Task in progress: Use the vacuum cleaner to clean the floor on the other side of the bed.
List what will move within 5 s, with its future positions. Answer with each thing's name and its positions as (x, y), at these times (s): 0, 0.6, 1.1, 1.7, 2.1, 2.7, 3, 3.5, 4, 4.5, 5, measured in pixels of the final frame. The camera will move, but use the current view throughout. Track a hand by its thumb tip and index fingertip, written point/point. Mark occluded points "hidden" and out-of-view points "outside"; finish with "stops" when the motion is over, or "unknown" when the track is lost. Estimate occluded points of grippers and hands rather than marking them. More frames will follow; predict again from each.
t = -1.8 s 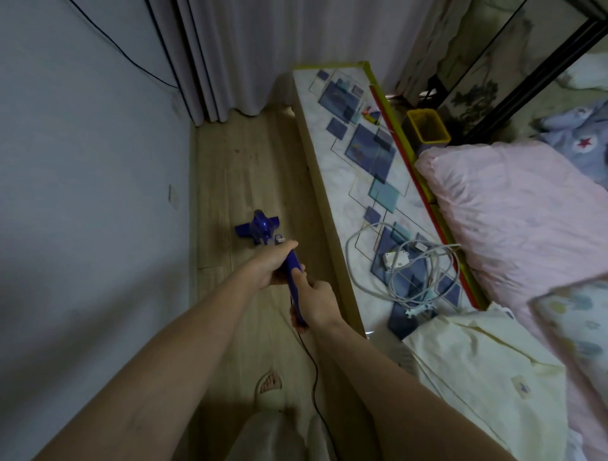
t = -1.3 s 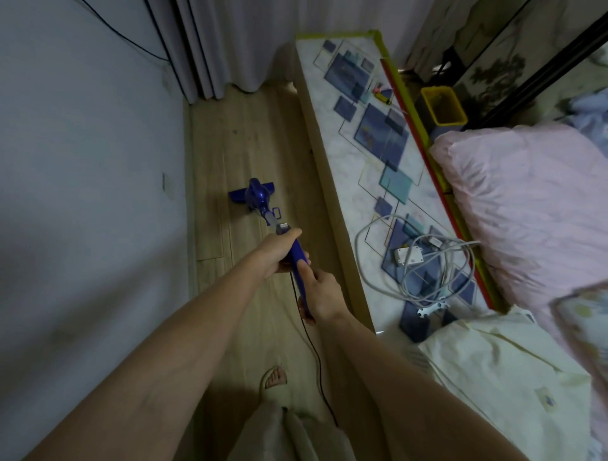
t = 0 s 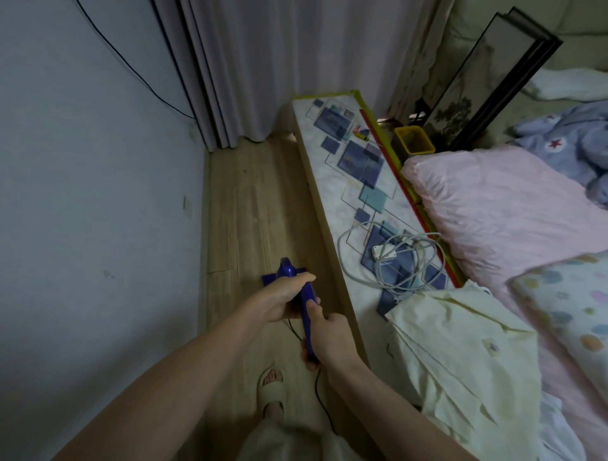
blue corded stick vacuum cleaner: (299, 278) (278, 216) (272, 204) (292, 229) (318, 288) (314, 258) (307, 220) (302, 199) (310, 217) (348, 275) (366, 282)
left hand: (317, 279)/(315, 292) (294, 223)/(294, 234) (286, 213)/(286, 223) (316, 234)/(315, 241) (348, 287)/(345, 297) (335, 261)/(332, 271) (327, 230)/(326, 240) (318, 207)/(316, 219) (327, 227)/(325, 237) (359, 272)/(358, 281) (376, 272)/(376, 280)
right hand: (310, 300)/(303, 325) (288, 235)/(282, 256) (279, 223)/(278, 241) (313, 241)/(313, 264) (348, 306)/(343, 335) (334, 280)/(326, 303) (324, 241)/(319, 258) (315, 218)/(311, 233) (326, 239)/(320, 255) (367, 282)/(366, 310) (389, 283)/(390, 313)

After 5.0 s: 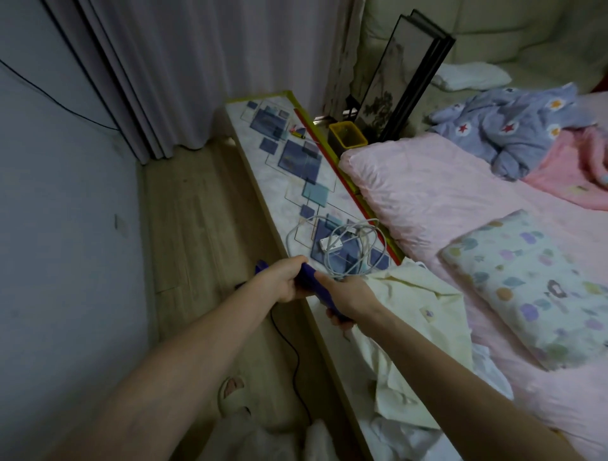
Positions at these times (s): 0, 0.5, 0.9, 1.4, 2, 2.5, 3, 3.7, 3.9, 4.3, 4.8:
blue corded stick vacuum cleaner: (300, 274) (239, 212) (216, 174) (209, 132) (214, 126) (199, 130) (208, 171) (218, 161) (217, 152) (208, 142) (206, 143)
left hand: (310, 263)/(312, 270) (268, 213)/(269, 220) (237, 179)/(238, 189) (221, 141)/(220, 147) (224, 132)/(226, 144) (211, 136)/(212, 144) (216, 160)/(220, 176) (239, 160)/(240, 170) (233, 153)/(235, 162) (220, 147)/(224, 154) (216, 145)/(220, 158)
right hand: (318, 270)/(324, 299) (267, 216)/(270, 241) (230, 179)/(229, 200) (215, 143)/(211, 157) (220, 135)/(218, 149) (205, 134)/(204, 152) (207, 155)/(212, 174) (239, 158)/(247, 181) (233, 151)/(238, 170) (223, 148)/(227, 164) (219, 149)/(221, 166)

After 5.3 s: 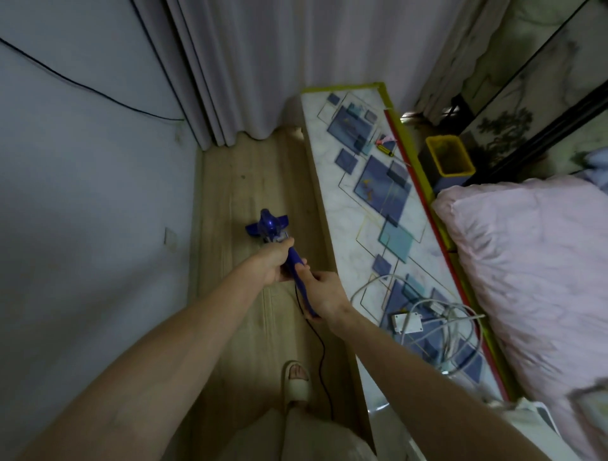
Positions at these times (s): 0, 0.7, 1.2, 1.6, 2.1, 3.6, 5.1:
blue corded stick vacuum cleaner: (279, 240) (242, 328) (248, 229) (245, 189) (232, 198) (175, 268) (174, 210)
left hand: (296, 239)/(299, 252) (271, 320)/(273, 329) (265, 226)/(270, 240) (258, 191)/(263, 204) (246, 200)/(251, 212) (207, 262)/(213, 275) (190, 211)/(195, 224)
right hand: (299, 262)/(297, 288) (264, 371)/(263, 392) (266, 247)/(264, 271) (259, 207)/(258, 224) (246, 214)/(243, 233) (199, 287)/(195, 312) (184, 228)/(178, 248)

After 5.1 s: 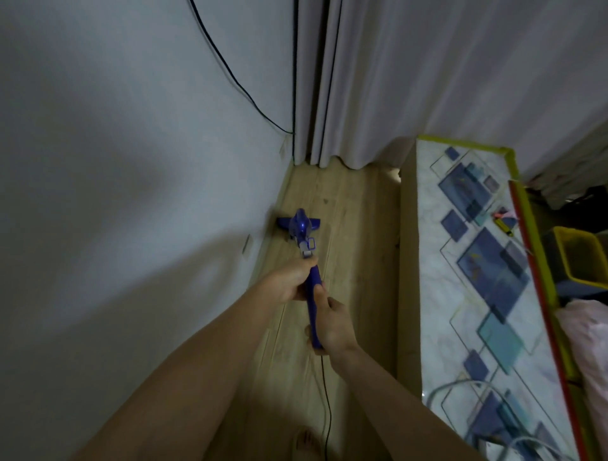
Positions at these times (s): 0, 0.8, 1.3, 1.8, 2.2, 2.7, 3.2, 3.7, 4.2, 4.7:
blue corded stick vacuum cleaner: (308, 254) (305, 399) (302, 395) (329, 256) (329, 200) (325, 159) (332, 185) (341, 213) (337, 177) (333, 136)
left hand: (319, 258)/(320, 273) (349, 399)/(344, 413) (322, 383)/(320, 400) (341, 261)/(339, 278) (337, 210)/(338, 223) (333, 168)/(333, 180) (346, 196)/(345, 206) (361, 227)/(356, 240) (350, 190)/(350, 200) (340, 148)/(342, 153)
right hand: (319, 283)/(305, 304) outside outside (339, 288)/(323, 306) (338, 223)/(327, 242) (331, 175)/(324, 196) (347, 202)/(338, 225) (368, 231)/(357, 261) (352, 192)/(344, 216) (342, 150)/(336, 173)

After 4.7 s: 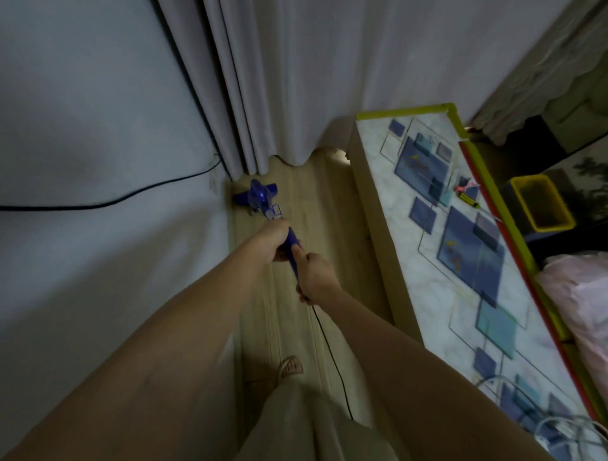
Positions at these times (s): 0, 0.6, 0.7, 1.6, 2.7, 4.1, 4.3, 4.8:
blue corded stick vacuum cleaner: (275, 218) (303, 257) (310, 277) (322, 301) (317, 207) (354, 247) (337, 201) (325, 159)
left hand: (288, 223)/(293, 232) (338, 252)/(335, 261) (350, 267)/(348, 277) (340, 301)/(337, 313) (351, 209)/(347, 219) (369, 250)/(367, 264) (351, 210)/(348, 221) (340, 171)/(338, 180)
right hand: (295, 244)/(296, 269) (347, 276)/(348, 309) (364, 293)/(363, 328) (348, 348)/(336, 362) (358, 225)/(356, 253) (380, 282)/(370, 309) (356, 229)/(347, 251) (342, 184)/(336, 203)

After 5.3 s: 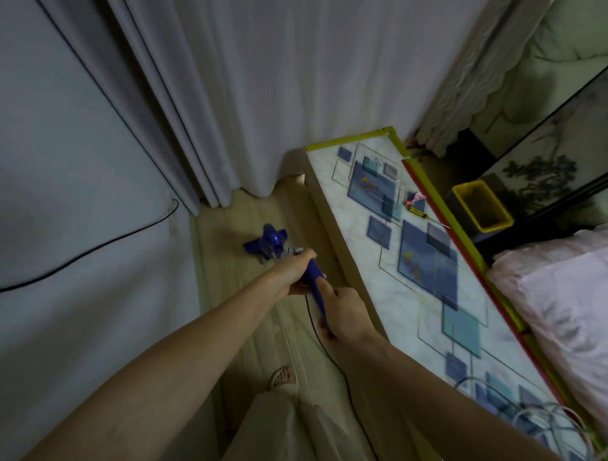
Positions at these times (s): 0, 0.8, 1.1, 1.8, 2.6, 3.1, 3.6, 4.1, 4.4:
blue corded stick vacuum cleaner: (292, 253) (326, 372) (323, 296) (309, 191) (306, 201) (339, 274) (405, 350) (351, 280) (325, 246)
left hand: (317, 257)/(314, 265) (333, 354)/(334, 368) (335, 293)/(335, 307) (324, 199)/(322, 207) (321, 210)/(320, 218) (357, 280)/(357, 289) (448, 343)/(439, 345) (369, 282)/(363, 285) (342, 250)/(340, 260)
right hand: (319, 277)/(318, 301) (333, 416)/(322, 453) (339, 327)/(331, 357) (326, 210)/(322, 229) (324, 222)/(320, 242) (371, 304)/(369, 337) (492, 377)/(495, 413) (388, 309)/(392, 337) (355, 271)/(354, 290)

